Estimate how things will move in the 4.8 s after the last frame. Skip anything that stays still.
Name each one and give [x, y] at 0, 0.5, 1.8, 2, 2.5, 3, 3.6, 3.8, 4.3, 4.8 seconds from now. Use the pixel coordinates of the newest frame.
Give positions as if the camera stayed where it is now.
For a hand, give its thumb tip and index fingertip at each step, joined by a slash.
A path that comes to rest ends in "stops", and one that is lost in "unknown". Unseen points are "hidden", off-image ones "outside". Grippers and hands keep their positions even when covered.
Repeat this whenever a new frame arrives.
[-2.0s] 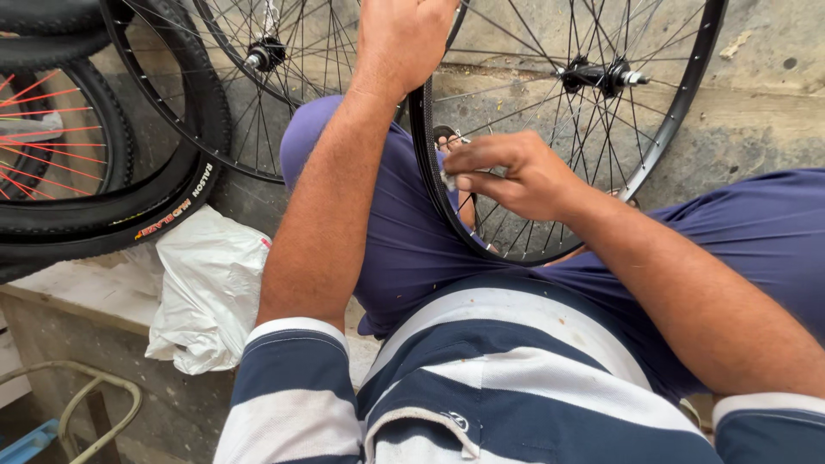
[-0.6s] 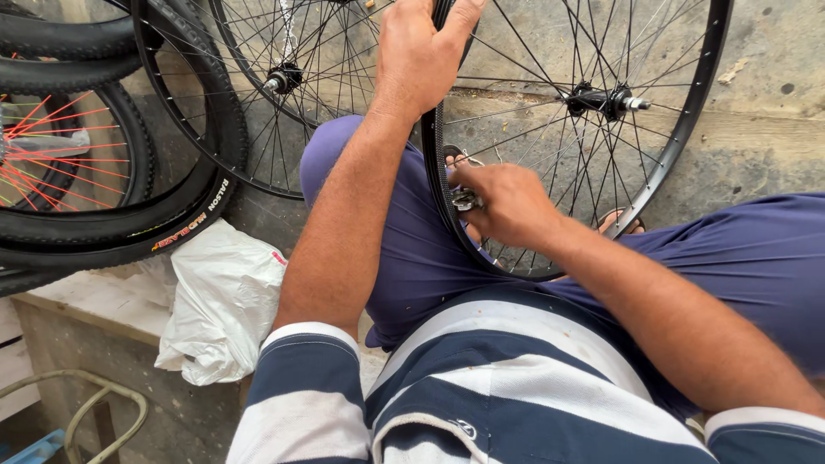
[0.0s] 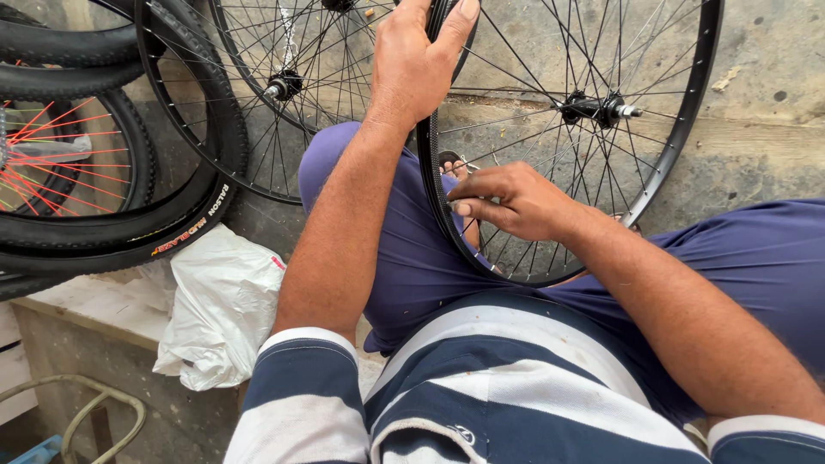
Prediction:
small round metal spoke wrench: [459, 205] [479, 192] [456, 207] [459, 210] [458, 211] [457, 210] [461, 209] [459, 203] [458, 202] [455, 209]
left hand: outside/[452, 10] [474, 5]/[452, 28] [472, 9]/[448, 32] [471, 9]/[446, 33] [469, 7]/[450, 22] [470, 4]/[447, 15] [471, 7]/[446, 36] [470, 7]/[449, 24] [466, 6]/[444, 25] outside
right hand: [460, 211]/[455, 198] [486, 215]/[486, 195] [461, 198]/[453, 193] [460, 224]/[460, 202] [462, 225]/[460, 197] [462, 224]/[452, 191] [460, 223]/[455, 191] [468, 232]/[445, 191] [469, 221]/[447, 189] [465, 229]/[465, 212]

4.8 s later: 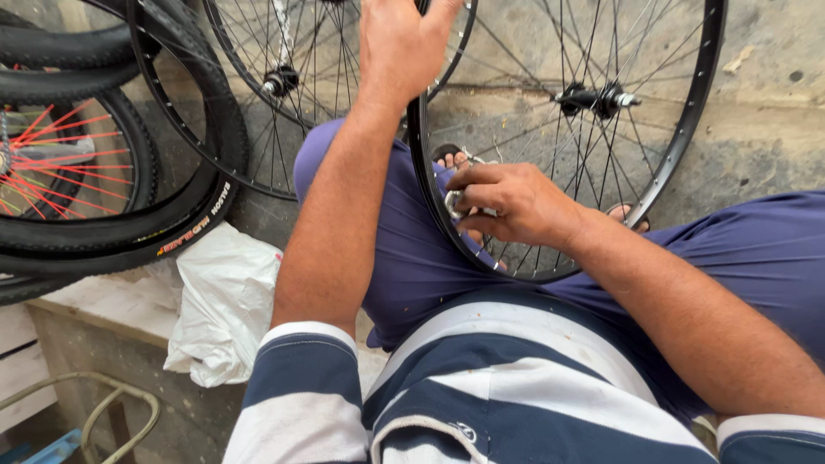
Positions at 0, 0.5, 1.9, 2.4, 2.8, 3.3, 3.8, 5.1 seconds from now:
small round metal spoke wrench: [455, 204] [508, 138] [455, 181] [449, 181] [450, 179] [448, 179] [450, 181] [454, 184]
right hand: [466, 224]/[466, 207] [511, 167]/[515, 141] [452, 192]/[451, 159] [453, 197]/[449, 162] [454, 198]/[449, 162] [447, 204]/[442, 175] [455, 199]/[454, 165] [459, 195]/[456, 179]

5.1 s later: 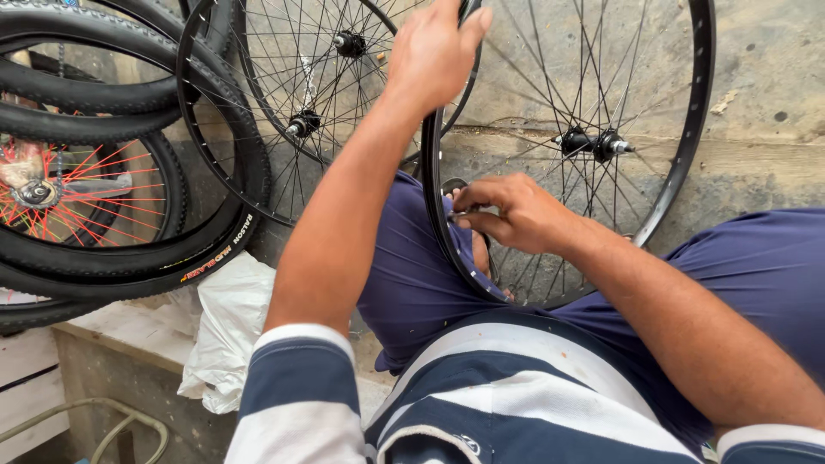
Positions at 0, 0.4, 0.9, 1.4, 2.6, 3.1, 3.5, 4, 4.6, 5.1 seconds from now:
small round metal spoke wrench: [459, 215] [461, 205] [462, 216] [461, 217] [460, 216] [459, 215] [458, 212] [453, 208] [469, 170] [450, 191]
right hand: [463, 226]/[460, 211] [466, 220]/[467, 205] [462, 229]/[460, 205] [464, 229]/[463, 202] [463, 228]/[457, 192] [457, 239]/[446, 200] [453, 214]/[451, 194] [457, 211]/[453, 202] [477, 186]/[473, 168] [454, 199]/[452, 188]

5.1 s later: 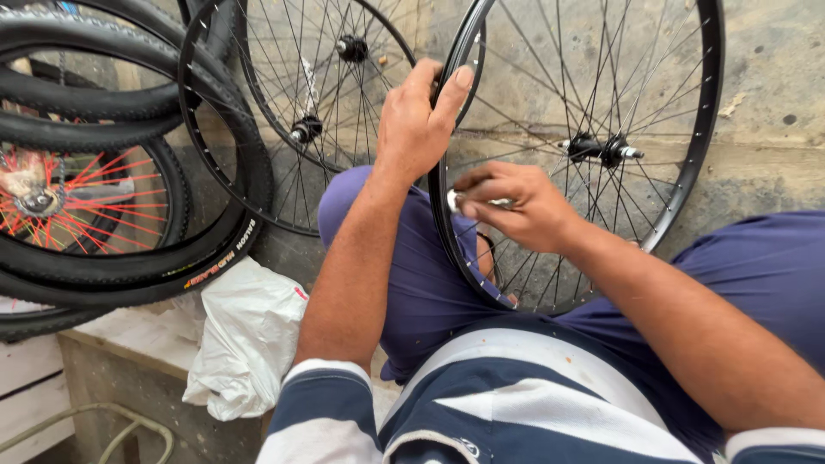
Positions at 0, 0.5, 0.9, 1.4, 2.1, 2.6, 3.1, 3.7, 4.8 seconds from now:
small round metal spoke wrench: [454, 201] [460, 207] [460, 207] [460, 207] [455, 204] [455, 205] [455, 208] [466, 251] [488, 194]
left hand: [467, 68]/[450, 85] [457, 66]/[448, 98] [458, 65]/[449, 95] [457, 67]/[448, 97] [456, 66]/[448, 97] [455, 64]/[447, 97] [502, 6]/outside [460, 81]/[442, 59] [457, 91]/[441, 58]
right hand: [458, 209]/[456, 198] [463, 219]/[461, 193] [461, 223]/[464, 192] [463, 230]/[454, 191] [465, 217]/[461, 200] [467, 232]/[449, 188] [454, 217]/[453, 206] [476, 258]/[458, 237] [498, 193]/[489, 183]

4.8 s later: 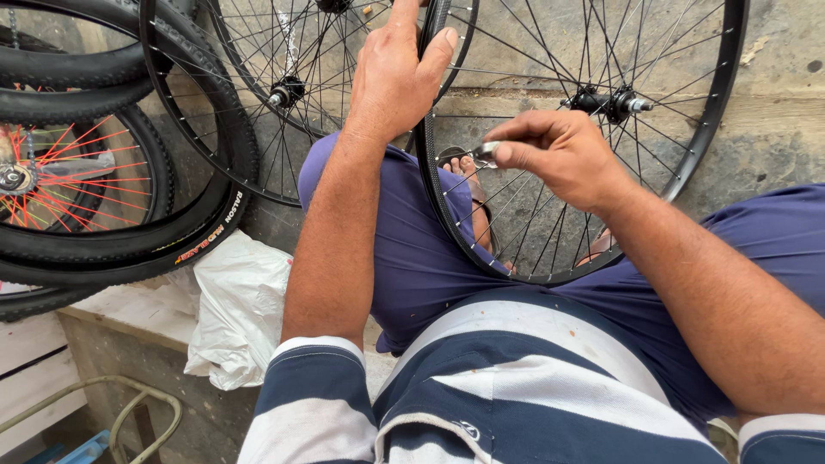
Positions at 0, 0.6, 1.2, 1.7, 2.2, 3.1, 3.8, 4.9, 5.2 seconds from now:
small round metal spoke wrench: [486, 153] [454, 178] [456, 178] [459, 182] [458, 186] [456, 179] [457, 180] [462, 185] [482, 163]
left hand: [450, 35]/outside [448, 32]/[421, 52] [455, 14]/[426, 52] [455, 14]/[425, 51] [453, 14]/[424, 52] [452, 17]/[422, 52] [453, 15]/[420, 51] [456, 24]/outside [456, 35]/[422, 57]
right hand: [497, 152]/[487, 141] [458, 177]/[453, 166] [460, 200]/[455, 176] [460, 201]/[461, 173] [461, 200]/[456, 166] [464, 201]/[448, 163] [455, 197]/[458, 168] [461, 200]/[461, 188] [490, 193]/[493, 173]

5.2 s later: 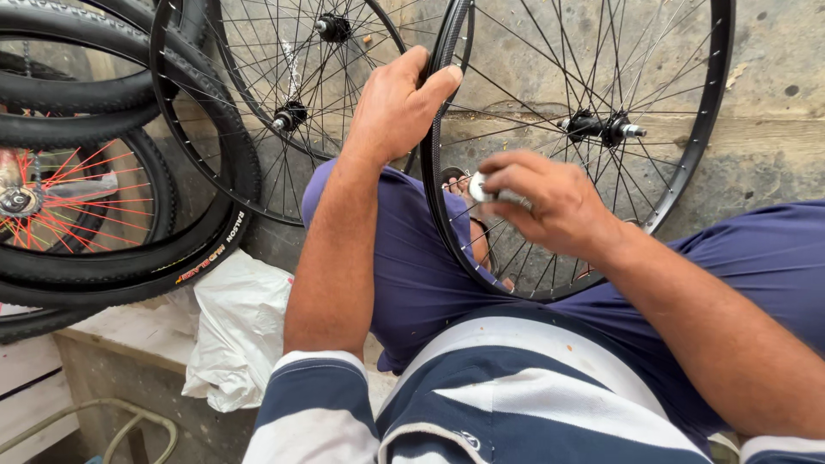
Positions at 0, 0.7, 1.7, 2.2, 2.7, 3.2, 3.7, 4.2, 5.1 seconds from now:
small round metal spoke wrench: [480, 187] [457, 185] [451, 184] [451, 184] [481, 198] [457, 192] [461, 195] [459, 197] [456, 191]
left hand: [453, 70]/[421, 89] [459, 70]/[426, 94] [456, 68]/[427, 92] [460, 48]/[432, 58] [456, 57]/[437, 41] [461, 56]/[446, 41] [462, 55]/[443, 45] stops
right hand: [487, 215]/[490, 196] [456, 203]/[452, 171] [450, 209]/[451, 183] [455, 211]/[458, 188] [492, 224]/[491, 209] [460, 207]/[455, 188] [461, 210]/[461, 181] [462, 212]/[457, 179] [466, 220]/[445, 176]

